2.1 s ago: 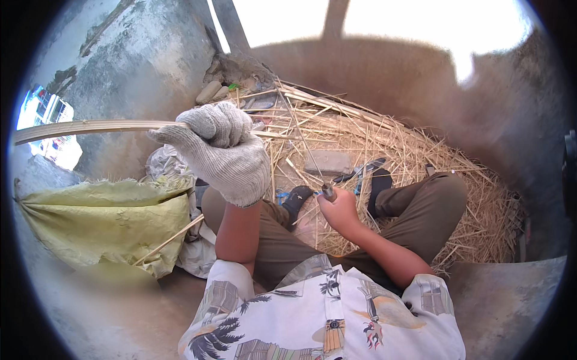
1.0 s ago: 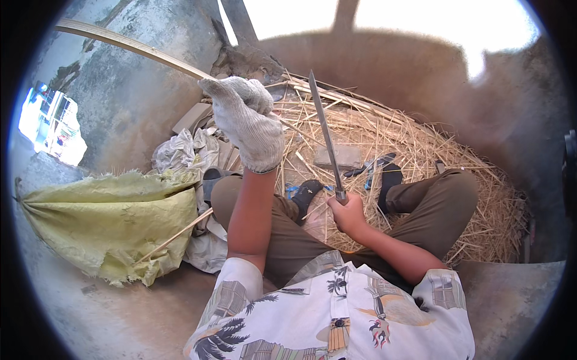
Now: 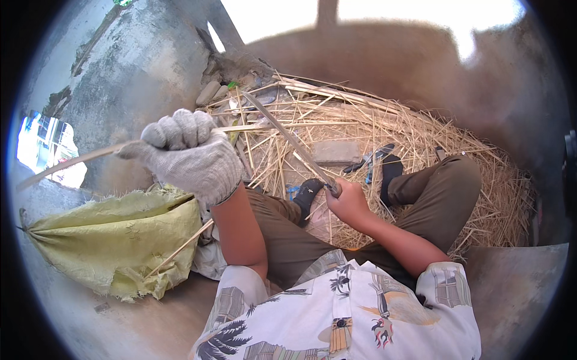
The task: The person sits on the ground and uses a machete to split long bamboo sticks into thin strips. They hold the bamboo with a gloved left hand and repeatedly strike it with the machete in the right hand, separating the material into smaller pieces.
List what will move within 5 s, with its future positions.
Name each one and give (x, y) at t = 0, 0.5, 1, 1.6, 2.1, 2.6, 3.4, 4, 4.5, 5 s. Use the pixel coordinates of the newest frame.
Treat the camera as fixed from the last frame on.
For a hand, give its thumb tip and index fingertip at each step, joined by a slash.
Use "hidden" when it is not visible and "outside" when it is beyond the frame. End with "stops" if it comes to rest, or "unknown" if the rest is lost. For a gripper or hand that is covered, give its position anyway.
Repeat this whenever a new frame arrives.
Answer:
machete: (295, 144) (307, 130) (277, 141) (294, 134) (304, 145) (280, 142) (291, 132) (269, 145) (319, 127) (309, 148)
long thin bamboo strip: (218, 130) (217, 132) (221, 130) (239, 123) (189, 118) (226, 149) (201, 160) (195, 165) (198, 157) (185, 112)
left hand: (121, 155)/(167, 155) (116, 179)/(166, 168) (117, 177)/(170, 168) (136, 170)/(195, 157) (168, 134)/(224, 137) (115, 214)/(172, 198) (100, 228)/(151, 216) (94, 235)/(142, 225) (94, 223)/(147, 209) (165, 123)/(215, 131)
right hand: (325, 194)/(332, 194) (335, 181)/(343, 180) (327, 185)/(337, 185) (330, 183)/(337, 184) (329, 188)/(335, 190) (328, 187)/(336, 186) (326, 183)/(330, 180) (325, 187)/(334, 187) (336, 182)/(342, 187) (330, 196)/(338, 200)

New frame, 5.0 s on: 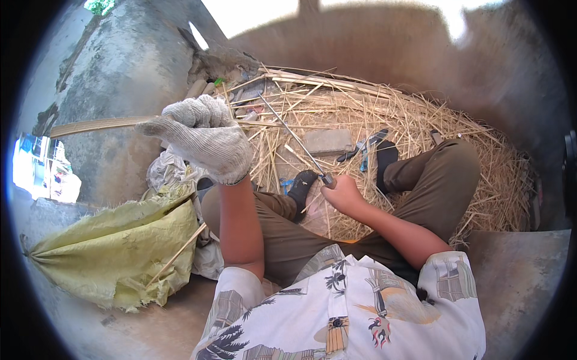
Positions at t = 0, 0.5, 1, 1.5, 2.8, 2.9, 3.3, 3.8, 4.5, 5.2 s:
machete: (298, 140) (306, 145) (290, 157) (282, 148) (283, 156) (277, 155) (271, 149) (296, 149) (300, 134) (308, 145)
long thin bamboo strip: (158, 120) (152, 120) (219, 124) (208, 131) (193, 147) (189, 149) (193, 145) (193, 146) (182, 99) (202, 100)
left hand: (138, 134)/(191, 134) (135, 137)/(189, 138) (116, 148)/(171, 146) (98, 161)/(149, 152) (82, 193)/(137, 183) (85, 192)/(141, 181) (85, 191)/(141, 182) (87, 194)/(139, 180) (158, 113)/(218, 114) (162, 115)/(218, 118)
right hand: (323, 188)/(332, 192) (323, 187)/(328, 190) (314, 197)/(318, 199) (315, 198)/(319, 200) (317, 196)/(322, 199) (317, 196)/(323, 198) (314, 192)/(320, 194) (319, 191)/(322, 192) (322, 186)/(327, 189) (326, 183)/(330, 185)

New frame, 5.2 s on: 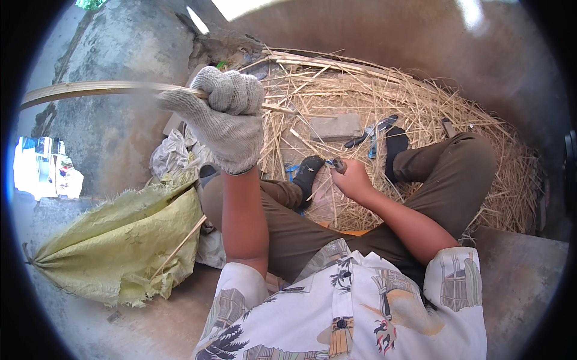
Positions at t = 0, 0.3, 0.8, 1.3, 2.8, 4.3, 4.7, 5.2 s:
machete: (314, 131) (314, 131) (306, 107) (299, 105) (276, 109) (348, 90) (279, 113) (382, 98)
long thin bamboo strip: (191, 91) (179, 104) (209, 139) (189, 173) (205, 159) (192, 161) stops
left hand: (146, 112)/(210, 110) (132, 130)/(196, 120) (90, 254)/(144, 217) (105, 313)/(129, 279) (115, 296)/(159, 249) (98, 320)/(119, 299) (86, 293)/(108, 283) (87, 288)/(105, 274)
right hand: (332, 172)/(337, 174) (333, 175)/(338, 178) (337, 158)/(343, 160) (339, 152)/(346, 154) (326, 163)/(335, 163) (352, 141)/(356, 145) (340, 151)/(345, 148) (363, 132)/(367, 137)

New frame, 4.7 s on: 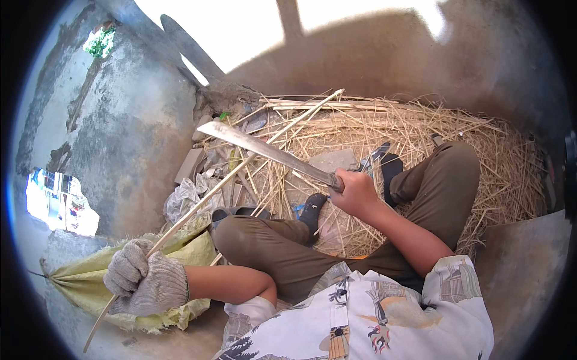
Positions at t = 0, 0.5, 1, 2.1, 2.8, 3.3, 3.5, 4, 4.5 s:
machete: (278, 156) (368, 129) (339, 127) (433, 85) (405, 86) (450, 91) (445, 90) (419, 81) (379, 94)
long thin bamboo strip: (207, 197) (205, 198) (232, 155) (334, 133) (361, 146) (335, 122) (318, 114) (251, 102) (189, 171)
left hand: (108, 301)/(130, 296) (107, 303)/(126, 292) (143, 206)/(165, 192) (198, 132)/(190, 151) (354, 154)/(355, 150) (329, 137)/(326, 135) (315, 128)/(315, 129) (246, 116)/(262, 117) (187, 145)/(209, 130)
right hand: (335, 182)/(339, 179) (355, 163)/(360, 167) (340, 170)/(345, 178) (388, 126)/(389, 137) (373, 135)/(374, 151) (405, 121)/(401, 144) (402, 121)/(400, 146) (386, 126)/(390, 148) (362, 150)/(369, 162)

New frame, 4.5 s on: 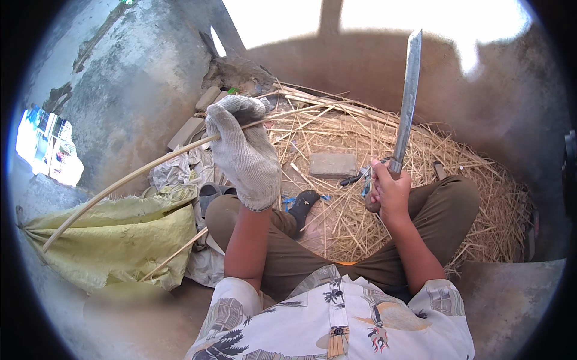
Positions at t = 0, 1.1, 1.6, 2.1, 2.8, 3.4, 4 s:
machete: (407, 112) (319, 142) (309, 146) (309, 136) (307, 138) (337, 134) (296, 154)
long thin bamboo strip: (206, 140) (220, 102) (228, 138) (239, 134) (220, 155) (237, 146) (231, 162)
left hand: (211, 111)/(238, 102) (226, 111)/(266, 123) (208, 142)/(258, 152) (211, 146)/(261, 156) (176, 173)/(239, 174) (159, 174)/(219, 181) (181, 169)/(244, 176)
right hand: (376, 161)/(380, 174) (329, 203)/(331, 209) (328, 202)/(333, 202) (330, 191)/(335, 193) (332, 189)/(339, 191) (337, 186)/(342, 194) (324, 207)/(331, 212)

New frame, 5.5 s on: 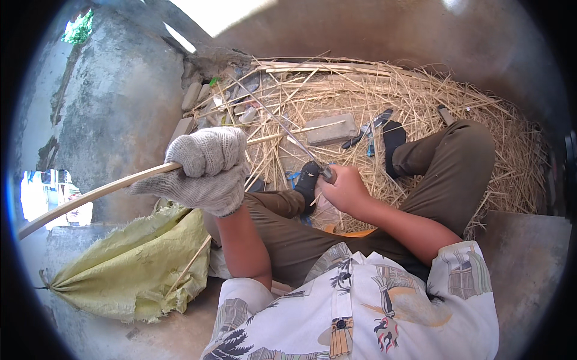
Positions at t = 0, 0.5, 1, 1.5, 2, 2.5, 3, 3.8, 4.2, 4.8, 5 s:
machete: (287, 130) (278, 131) (296, 114) (307, 104) (329, 98) (266, 125) (273, 119) (263, 134) (276, 116) (307, 107) (303, 110)
long thin bamboo strip: (176, 166) (170, 168) (210, 164) (202, 189) (207, 198) (203, 199) (198, 199) (191, 194) (192, 196) (203, 195) (201, 195)
left hand: (131, 194)/(195, 178) (129, 196)/(192, 180) (120, 246)/(164, 225) (111, 296)/(152, 271) (104, 316)/(129, 305) (111, 331)/(131, 320) (122, 348)/(141, 332) (118, 341)/(140, 317) (123, 346)/(140, 329) (125, 352)/(140, 334) (125, 353)/(139, 335)
right hand: (321, 180)/(328, 182) (322, 175)/(328, 176) (331, 159)/(337, 161) (339, 150)/(343, 151) (350, 144)/(355, 145) (329, 160)/(337, 159) (331, 158)/(339, 156) (326, 165)/(333, 162) (332, 159)/(338, 157) (341, 149)/(347, 146) (340, 152)/(345, 149)

